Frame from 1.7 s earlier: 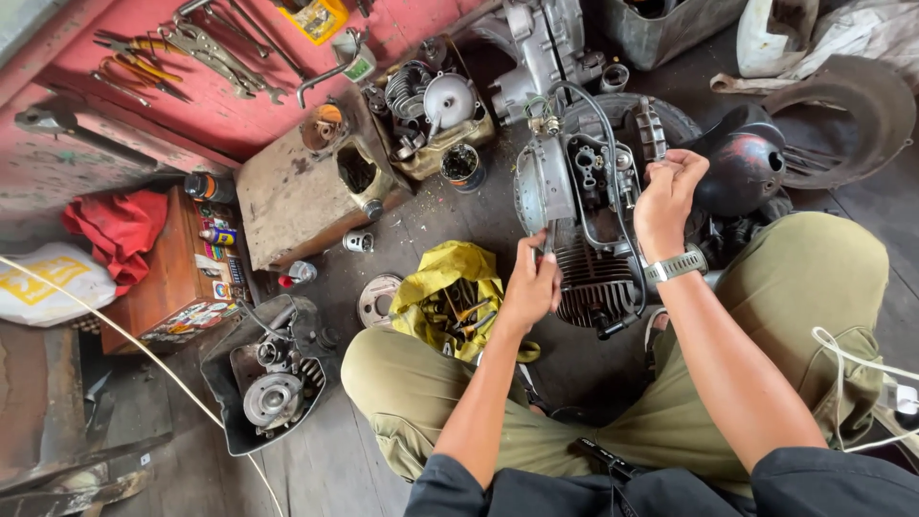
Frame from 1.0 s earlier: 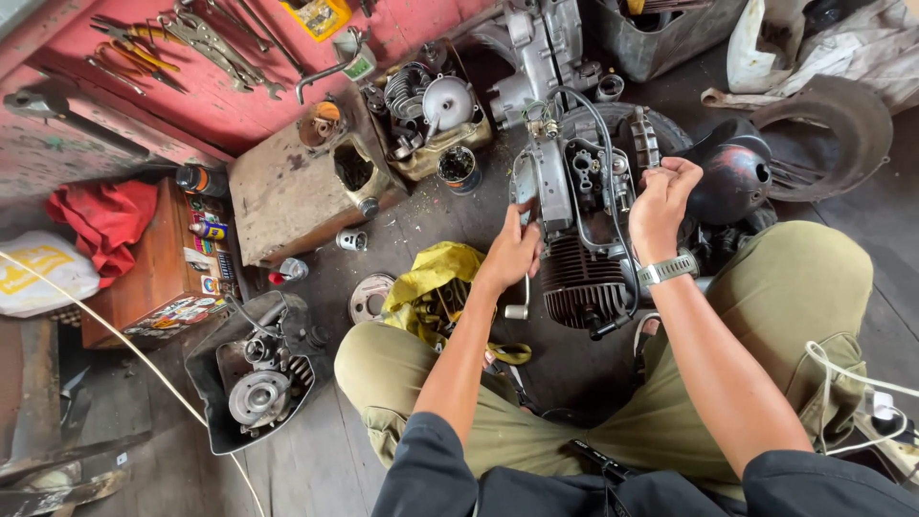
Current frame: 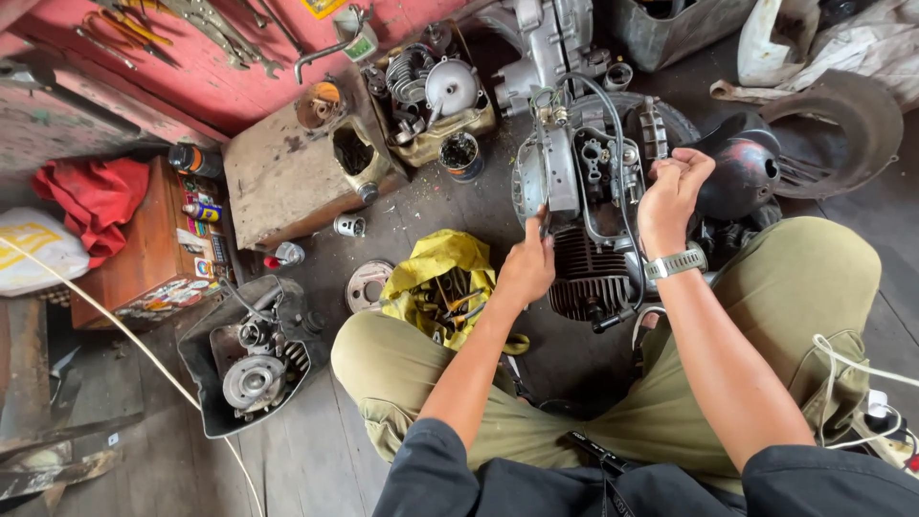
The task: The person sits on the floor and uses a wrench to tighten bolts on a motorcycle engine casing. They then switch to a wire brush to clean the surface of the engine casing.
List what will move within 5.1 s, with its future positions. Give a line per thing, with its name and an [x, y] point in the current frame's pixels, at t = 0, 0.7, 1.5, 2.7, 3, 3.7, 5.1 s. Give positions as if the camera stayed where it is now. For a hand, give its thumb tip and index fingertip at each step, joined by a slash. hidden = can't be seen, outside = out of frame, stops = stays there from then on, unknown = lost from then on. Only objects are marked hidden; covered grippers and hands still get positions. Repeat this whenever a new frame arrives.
wire brush with red handle: [541, 230] [548, 232] [552, 235] [525, 252] [536, 251] [550, 244] [563, 246]
left hand: [546, 239]/[543, 217] [557, 242]/[549, 222] [559, 249]/[554, 226] [517, 284]/[517, 254] [536, 274]/[534, 241] [544, 269]/[547, 234] [563, 284]/[558, 244]
right hand: [665, 167]/[675, 154] [666, 169]/[674, 155] [667, 171]/[676, 155] [670, 167]/[680, 152] [668, 166]/[678, 152] [687, 156]/[688, 150] [682, 157]/[685, 150]

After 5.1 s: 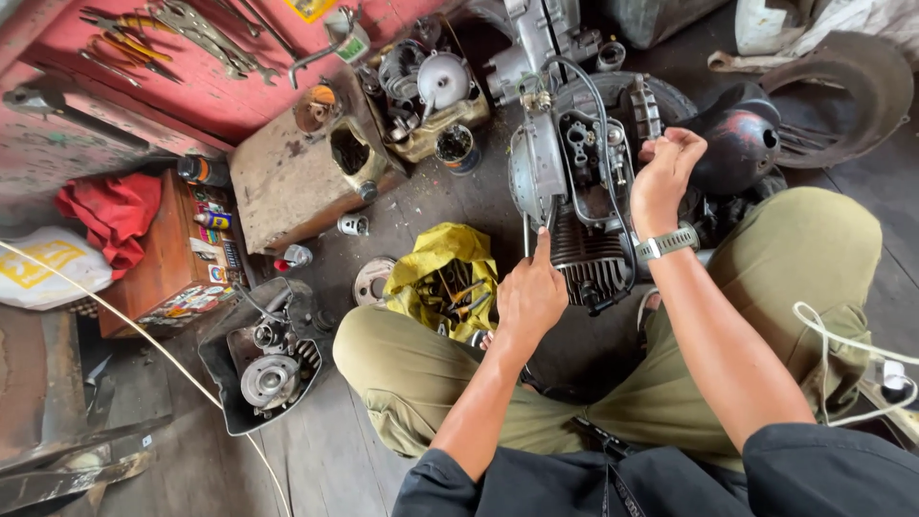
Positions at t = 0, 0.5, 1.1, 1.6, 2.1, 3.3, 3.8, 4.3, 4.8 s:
wire brush with red handle: [549, 234] [483, 234] [513, 216] [501, 208] [457, 159] [687, 85] [694, 95] [689, 97] [686, 100]
round gray engine flywheel: [523, 171] [523, 171] [523, 171] [523, 171] [523, 171] [530, 173] [535, 178] [541, 179] [545, 177]
left hand: [550, 273]/[544, 233] [483, 277]/[475, 240] [512, 261]/[508, 225] [510, 251]/[504, 222] [469, 202]/[461, 184] [516, 168]/[510, 152] [523, 175]/[511, 149] [525, 165]/[522, 157] [519, 150]/[522, 168]
right hand: [665, 137]/[668, 130] [664, 134]/[669, 127] [665, 141]/[669, 133] [666, 138]/[671, 131] [627, 136]/[623, 136] [667, 133]/[658, 136] [666, 139]/[653, 142] stops

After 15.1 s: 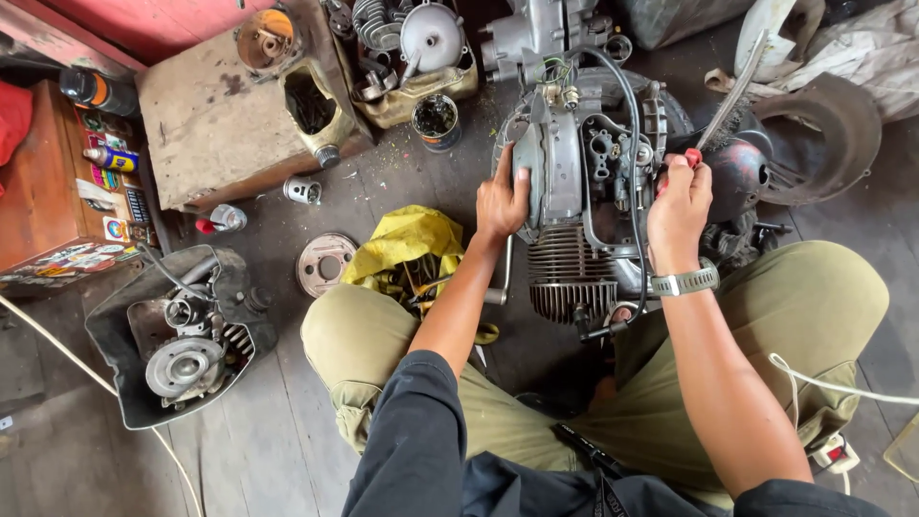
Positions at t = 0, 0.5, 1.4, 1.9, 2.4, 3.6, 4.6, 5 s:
left hand: [524, 173]/[513, 145] [519, 140]/[511, 147] [523, 139]/[516, 147] [521, 157]/[513, 157] [515, 151]/[508, 159] [505, 148]/[516, 156] [518, 142]/[503, 166] [530, 184]/[517, 148]

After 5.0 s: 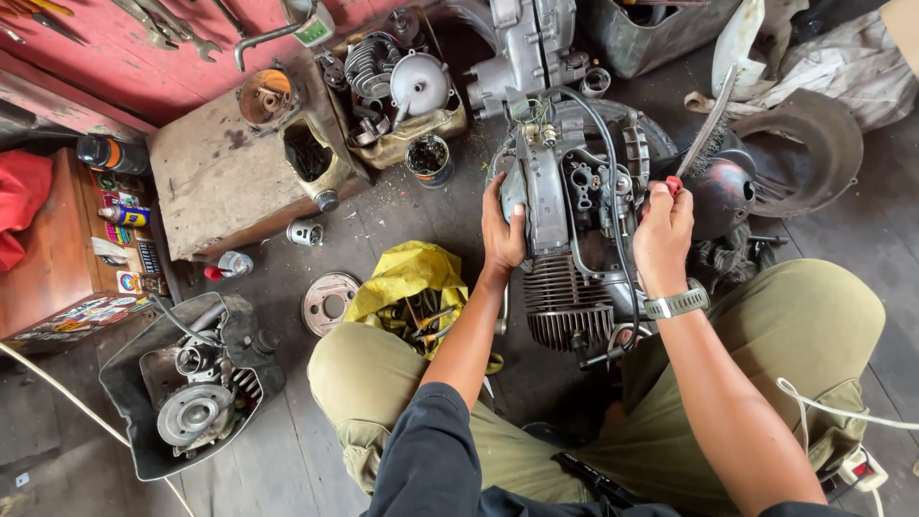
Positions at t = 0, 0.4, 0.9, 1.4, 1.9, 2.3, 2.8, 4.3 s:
left hand: [519, 207]/[504, 173] [503, 168]/[506, 190] [507, 164]/[505, 184] [509, 159]/[500, 171] [507, 196]/[506, 167] [517, 207]/[509, 172] [505, 182]/[503, 175] [523, 212]/[505, 173]

